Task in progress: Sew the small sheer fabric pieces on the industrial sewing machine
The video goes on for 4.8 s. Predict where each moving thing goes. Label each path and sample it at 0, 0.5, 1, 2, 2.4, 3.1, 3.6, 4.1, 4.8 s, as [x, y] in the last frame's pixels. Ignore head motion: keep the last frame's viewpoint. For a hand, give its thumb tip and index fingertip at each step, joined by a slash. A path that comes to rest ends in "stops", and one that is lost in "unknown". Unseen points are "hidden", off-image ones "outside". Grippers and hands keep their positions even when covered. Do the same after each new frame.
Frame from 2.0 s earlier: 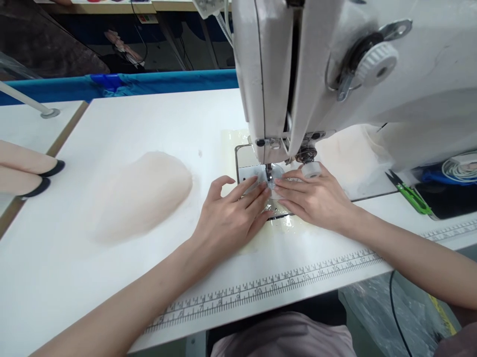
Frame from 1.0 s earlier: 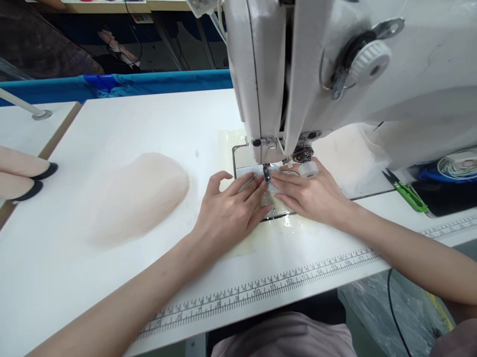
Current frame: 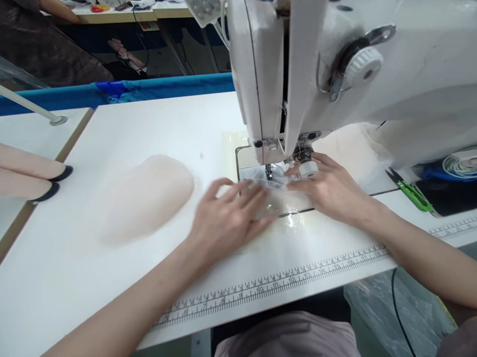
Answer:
left hand: [273, 213]/[268, 190] [261, 196]/[264, 181] [273, 209]/[274, 189] [274, 210]/[275, 189] [267, 208]/[274, 196] [269, 215]/[277, 199] [271, 209]/[275, 192] [272, 217]/[271, 201] [269, 208]/[268, 191]
right hand: [310, 180]/[291, 186] [287, 207]/[269, 208] [298, 190]/[279, 187] [295, 189]/[279, 186] [283, 195]/[273, 195] [288, 202]/[275, 198] [290, 196]/[277, 192] [295, 189]/[277, 193] [290, 186]/[275, 187]

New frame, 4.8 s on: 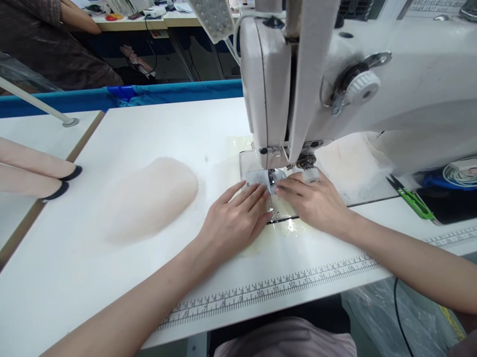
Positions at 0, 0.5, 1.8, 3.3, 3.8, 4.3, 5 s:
sheer pale pink fabric piece: [269, 183] [270, 177] [156, 206] hidden [151, 199] stops
sheer pale pink fabric piece: hidden hidden hidden hidden [343, 160] [342, 172] [373, 258]
left hand: [271, 212]/[271, 195] [271, 205]/[269, 184] [25, 191]/[73, 198] unknown
right hand: [292, 191]/[278, 191] [297, 190]/[280, 188] [117, 208]/[128, 216] [326, 223]/[310, 219] [347, 167]/[348, 158] [367, 179]/[357, 180] [359, 240]/[394, 256]

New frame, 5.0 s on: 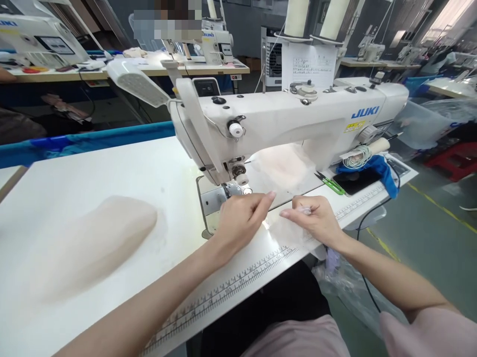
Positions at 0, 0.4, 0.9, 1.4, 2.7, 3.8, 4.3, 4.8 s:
sheer pale pink fabric piece: [292, 226] [271, 265] [240, 262] [228, 243] [224, 239] [238, 229] [236, 225] [236, 221]
left hand: [273, 199]/[261, 223] [240, 250]/[246, 271] [242, 233]/[231, 240] [230, 216]/[219, 220] [222, 221]/[220, 224] [224, 224]/[233, 217] [230, 222]/[233, 208] [232, 220]/[234, 204]
right hand: [278, 215]/[308, 222] [241, 243]/[277, 250] [223, 227]/[246, 238] [232, 217]/[232, 218] [231, 216]/[224, 217] [234, 205]/[235, 209] [242, 205]/[237, 204] [242, 203]/[239, 200]

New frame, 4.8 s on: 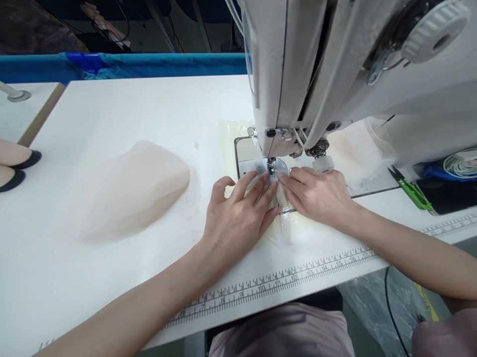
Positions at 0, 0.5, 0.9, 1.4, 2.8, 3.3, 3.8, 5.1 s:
sheer pale pink fabric piece: [278, 204] [279, 203] [278, 202] [279, 207] [279, 203] [276, 195] [275, 187] [272, 186]
left hand: [276, 204]/[281, 183] [277, 204]/[281, 183] [277, 202]/[279, 182] [281, 230]/[280, 207] [269, 218]/[280, 207] [265, 212]/[279, 200] [262, 193]/[278, 181] [262, 200]/[278, 190]
right hand: [289, 184]/[282, 177] [293, 183]/[285, 179] [293, 182]/[285, 177] [291, 217]/[287, 209] [295, 204]/[293, 214] [298, 199]/[290, 206] [293, 182]/[283, 187] [289, 185]/[282, 193]

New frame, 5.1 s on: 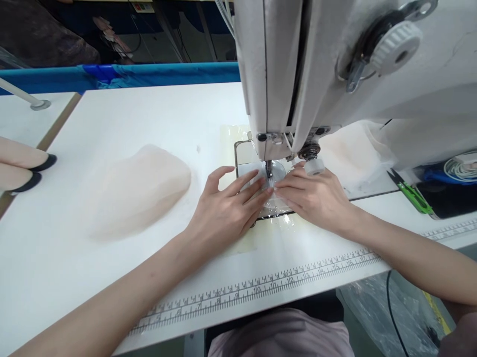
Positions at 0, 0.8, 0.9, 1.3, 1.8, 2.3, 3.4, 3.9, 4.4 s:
sheer pale pink fabric piece: [270, 188] [269, 183] [269, 182] [268, 179] [267, 176] [268, 172] [271, 191] stops
left hand: [259, 202]/[275, 192] [263, 202]/[275, 190] [262, 201]/[275, 190] [264, 197]/[274, 186] [263, 195]/[272, 182] [267, 198]/[266, 177] [274, 210]/[277, 188] [278, 212]/[278, 187] [279, 209]/[275, 181]
right hand: [286, 188]/[280, 196] [282, 187]/[279, 191] [282, 187]/[279, 189] [281, 185]/[277, 187] [280, 185]/[274, 182] [285, 183]/[276, 182] [290, 186]/[279, 182] [289, 183]/[279, 176] [288, 183]/[279, 175]

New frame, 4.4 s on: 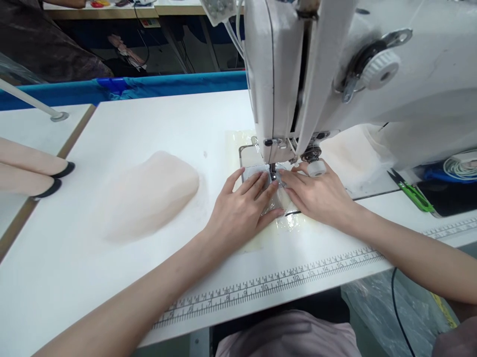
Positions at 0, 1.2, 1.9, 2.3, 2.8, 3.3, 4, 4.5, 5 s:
sheer pale pink fabric piece: [277, 192] [277, 194] [275, 191] [274, 188] [273, 184] [273, 181] [271, 177] [272, 172] [270, 203]
left hand: [283, 209]/[278, 182] [273, 216]/[281, 200] [273, 212]/[281, 197] [267, 212]/[277, 198] [274, 213]/[277, 196] [274, 206]/[275, 188] [274, 205]/[269, 185] [269, 198]/[266, 174] [267, 212]/[261, 199]
right hand: [291, 184]/[282, 176] [290, 201]/[290, 209] [294, 196]/[293, 205] [293, 196]/[289, 206] [290, 192]/[282, 196] [294, 183]/[281, 182] [293, 182]/[280, 183] [302, 178]/[287, 180] [292, 207]/[282, 226]

